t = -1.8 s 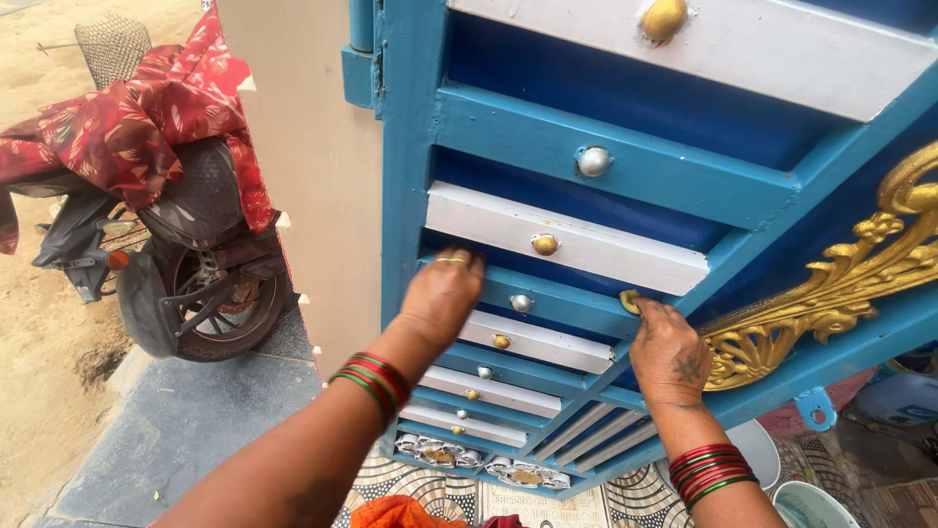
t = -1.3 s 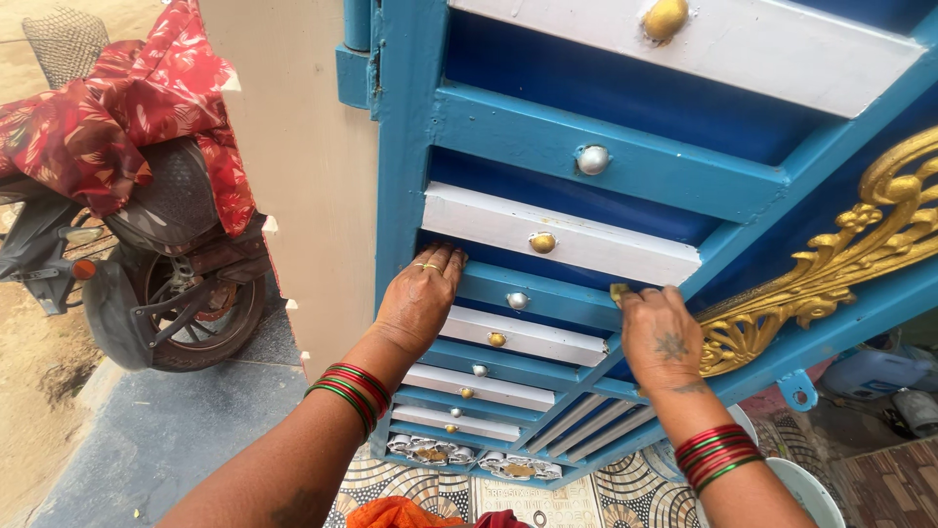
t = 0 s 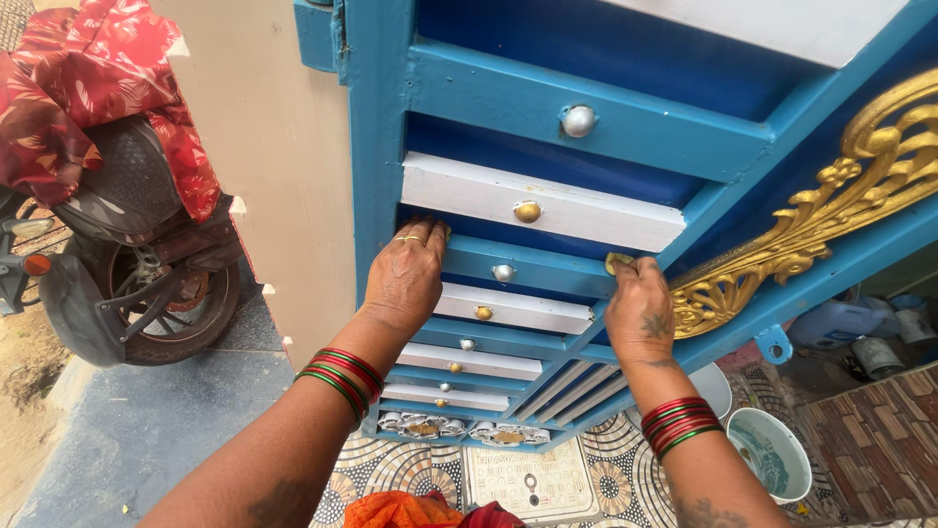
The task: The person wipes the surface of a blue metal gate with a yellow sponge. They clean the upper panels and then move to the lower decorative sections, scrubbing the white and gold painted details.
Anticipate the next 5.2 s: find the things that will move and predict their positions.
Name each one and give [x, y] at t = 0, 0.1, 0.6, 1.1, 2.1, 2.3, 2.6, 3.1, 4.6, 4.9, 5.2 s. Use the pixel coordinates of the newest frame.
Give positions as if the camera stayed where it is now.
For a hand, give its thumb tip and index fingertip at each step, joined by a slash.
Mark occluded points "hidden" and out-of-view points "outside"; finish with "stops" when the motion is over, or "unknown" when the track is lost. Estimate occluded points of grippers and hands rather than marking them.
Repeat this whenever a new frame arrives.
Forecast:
yellow sponge piece: [617, 263] [619, 266] [616, 266] [612, 267] [540, 253] [530, 251] [597, 263] [615, 262] [613, 261] [613, 264] [483, 304]
left hand: [428, 251]/[441, 223] [434, 252]/[442, 227] [527, 281]/[544, 251] [553, 284]/[566, 256] [499, 274]/[511, 242] [491, 277]/[500, 258] [495, 274]/[503, 248] [491, 266]/[505, 236] [431, 252]/[438, 238] stops
right hand: [627, 282]/[619, 264] [623, 281]/[615, 266] [618, 278]/[613, 266] [619, 281]/[611, 268] [556, 270]/[544, 255] [550, 270]/[538, 252] [592, 271]/[584, 261] [623, 274]/[617, 262] [618, 273]/[616, 265] [610, 279]/[606, 270] [492, 319]/[482, 303]

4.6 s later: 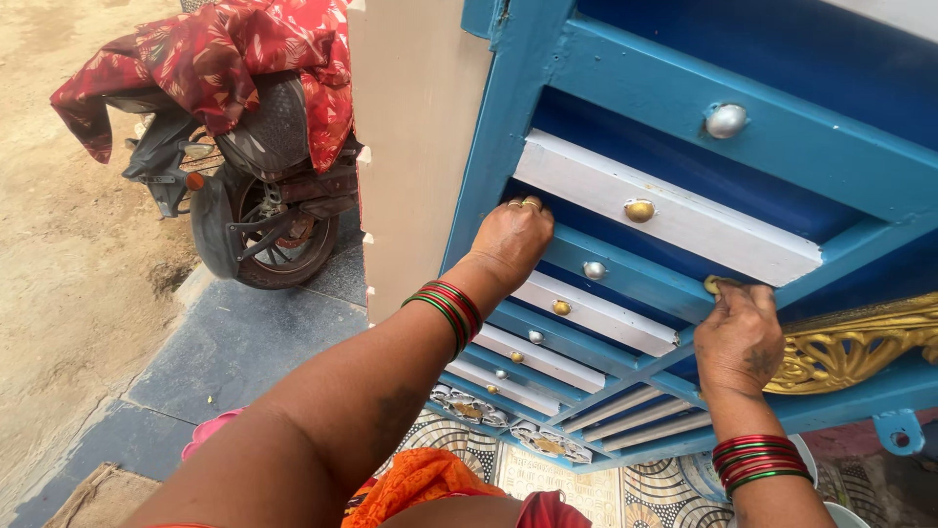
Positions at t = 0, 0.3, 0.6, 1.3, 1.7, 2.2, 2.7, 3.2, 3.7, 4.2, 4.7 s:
yellow sponge piece: [714, 285] [713, 287] [561, 296] [626, 319] [661, 331] [659, 327] [658, 328] [655, 327] [657, 327] [580, 294] [646, 321]
yellow sponge piece: hidden hidden hidden [552, 217] [514, 283] [512, 261] hidden hidden hidden hidden hidden
left hand: [522, 233]/[533, 222] [524, 235]/[535, 222] [525, 238]/[536, 223] [522, 243]/[547, 212] [486, 296]/[513, 272] [502, 271]/[506, 259] [593, 320]/[611, 301] [607, 327]/[618, 307] [510, 289]/[517, 264] [518, 297]/[529, 283] [514, 298]/[535, 271]
right hand: [716, 298]/[716, 289] [706, 301]/[704, 291] [567, 313]/[560, 295] [539, 301]/[533, 278] [664, 344]/[660, 326] [661, 344]/[659, 325] [661, 345]/[661, 326] [657, 340]/[656, 323] [657, 340]/[656, 324] [588, 318]/[582, 294] [635, 332]/[632, 314]

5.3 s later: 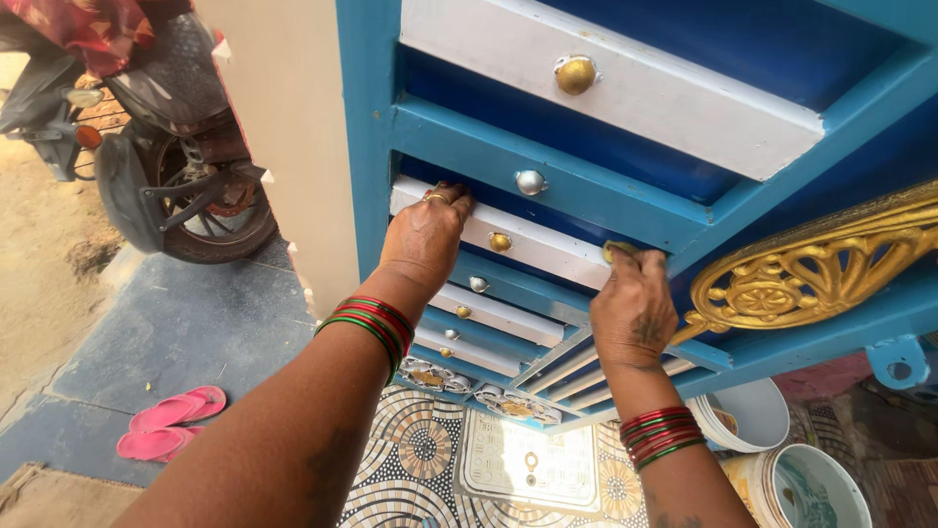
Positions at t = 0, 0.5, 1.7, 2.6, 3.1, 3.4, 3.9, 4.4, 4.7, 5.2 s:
yellow sponge piece: [616, 252] [564, 304] hidden [559, 292] [563, 292] [563, 293] [562, 295] [560, 297] [558, 298] [580, 331]
left hand: [442, 218]/[466, 193] [450, 209]/[472, 187] [457, 218]/[472, 193] [443, 255]/[455, 240] [442, 255]/[452, 237] [559, 307]/[563, 284] [414, 256]/[426, 230] [419, 251]/[427, 231] [416, 256]/[428, 236] [390, 260]/[397, 247]
right hand: [606, 267]/[606, 251] [582, 314]/[578, 299] [466, 284]/[471, 253] [558, 309]/[567, 284] [564, 315]/[568, 285] [545, 314]/[567, 284] [560, 316]/[570, 287] [451, 265]/[440, 245] [567, 311]/[562, 290] [577, 324]/[584, 329]

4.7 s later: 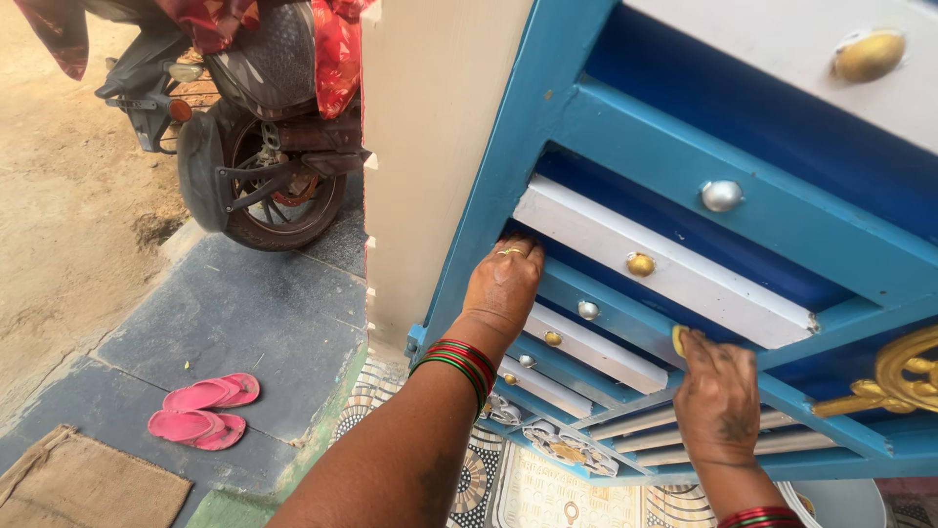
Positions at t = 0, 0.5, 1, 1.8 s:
yellow sponge piece: [680, 340] [692, 382] [665, 379] [632, 298]
yellow sponge piece: hidden [516, 265] [479, 283] [580, 263]
left hand: [518, 271]/[533, 251] [492, 271]/[501, 257] [495, 297]/[487, 299] [581, 263]/[569, 256]
right hand: [690, 357]/[687, 332] [689, 372]/[696, 380] [677, 375]/[667, 374] [629, 301]/[645, 303]

